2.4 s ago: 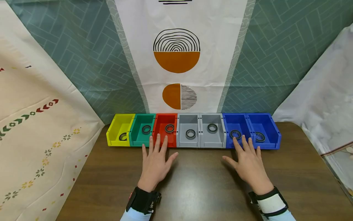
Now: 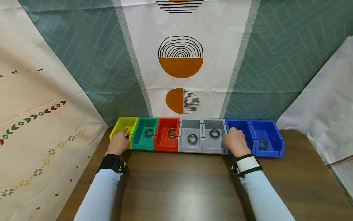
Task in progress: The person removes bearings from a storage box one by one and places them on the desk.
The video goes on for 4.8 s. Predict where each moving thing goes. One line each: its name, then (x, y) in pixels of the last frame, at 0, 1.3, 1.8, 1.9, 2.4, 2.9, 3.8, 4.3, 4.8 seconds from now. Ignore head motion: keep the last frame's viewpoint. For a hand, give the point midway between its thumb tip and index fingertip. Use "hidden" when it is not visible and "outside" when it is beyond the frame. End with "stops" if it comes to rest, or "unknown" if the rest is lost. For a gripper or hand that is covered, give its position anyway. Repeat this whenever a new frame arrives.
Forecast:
black and silver ring bearing: hidden (128, 137) (121, 128) (121, 128) (133, 128) (139, 142) (140, 157) stops
left hand: (125, 134) (125, 139) (121, 128) (121, 127) (135, 127) (142, 140) (142, 156) (143, 158) (143, 159)

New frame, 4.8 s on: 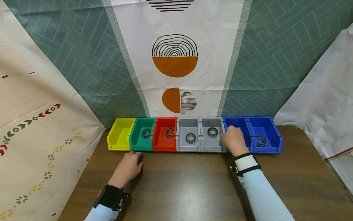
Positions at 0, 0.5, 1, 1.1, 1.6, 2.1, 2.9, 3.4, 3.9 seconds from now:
left hand: (141, 160) (139, 139) (145, 128) (145, 128) (147, 130) (148, 132) (150, 134) (149, 135) (147, 136)

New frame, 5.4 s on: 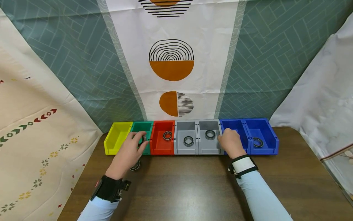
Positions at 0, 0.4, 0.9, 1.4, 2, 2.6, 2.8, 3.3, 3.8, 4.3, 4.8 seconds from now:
black and silver ring bearing: (141, 140) (141, 143) (146, 154) (151, 160) (153, 163) (152, 164) (152, 164) (152, 163) (149, 164) (149, 164) hidden
left hand: (145, 139) (144, 142) (149, 153) (153, 161) (154, 166) (154, 165) (153, 166) (153, 166) (150, 149) (156, 133) (164, 131)

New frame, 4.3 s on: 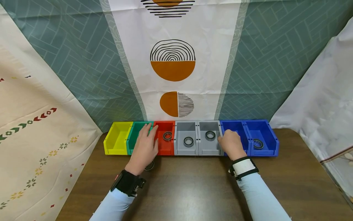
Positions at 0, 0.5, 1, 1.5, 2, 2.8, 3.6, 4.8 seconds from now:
left hand: (156, 133) (164, 132) (167, 136) (169, 137) (169, 139) (169, 140) (167, 141) (165, 136)

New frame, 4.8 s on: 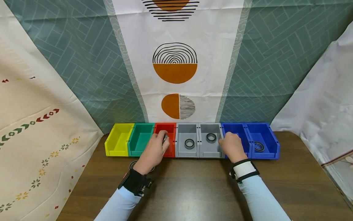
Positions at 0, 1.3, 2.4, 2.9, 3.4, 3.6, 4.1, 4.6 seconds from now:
black and silver ring bearing: (164, 139) (168, 157) (168, 166) (168, 167) (169, 166) (168, 166) hidden hidden
left hand: (166, 137) (171, 158) (170, 168) (169, 169) (169, 169) (169, 167) (177, 146) (187, 135)

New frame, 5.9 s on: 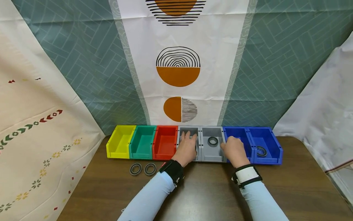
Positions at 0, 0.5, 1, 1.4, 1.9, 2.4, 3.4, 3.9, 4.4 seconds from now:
black and silver ring bearing: hidden (197, 147) (194, 146) (192, 145) (175, 138) (174, 145) (182, 163) (185, 169) (186, 170)
left hand: (194, 143) (194, 148) (192, 149) (192, 147) (179, 133) (179, 142) (185, 163) (186, 170) (187, 173)

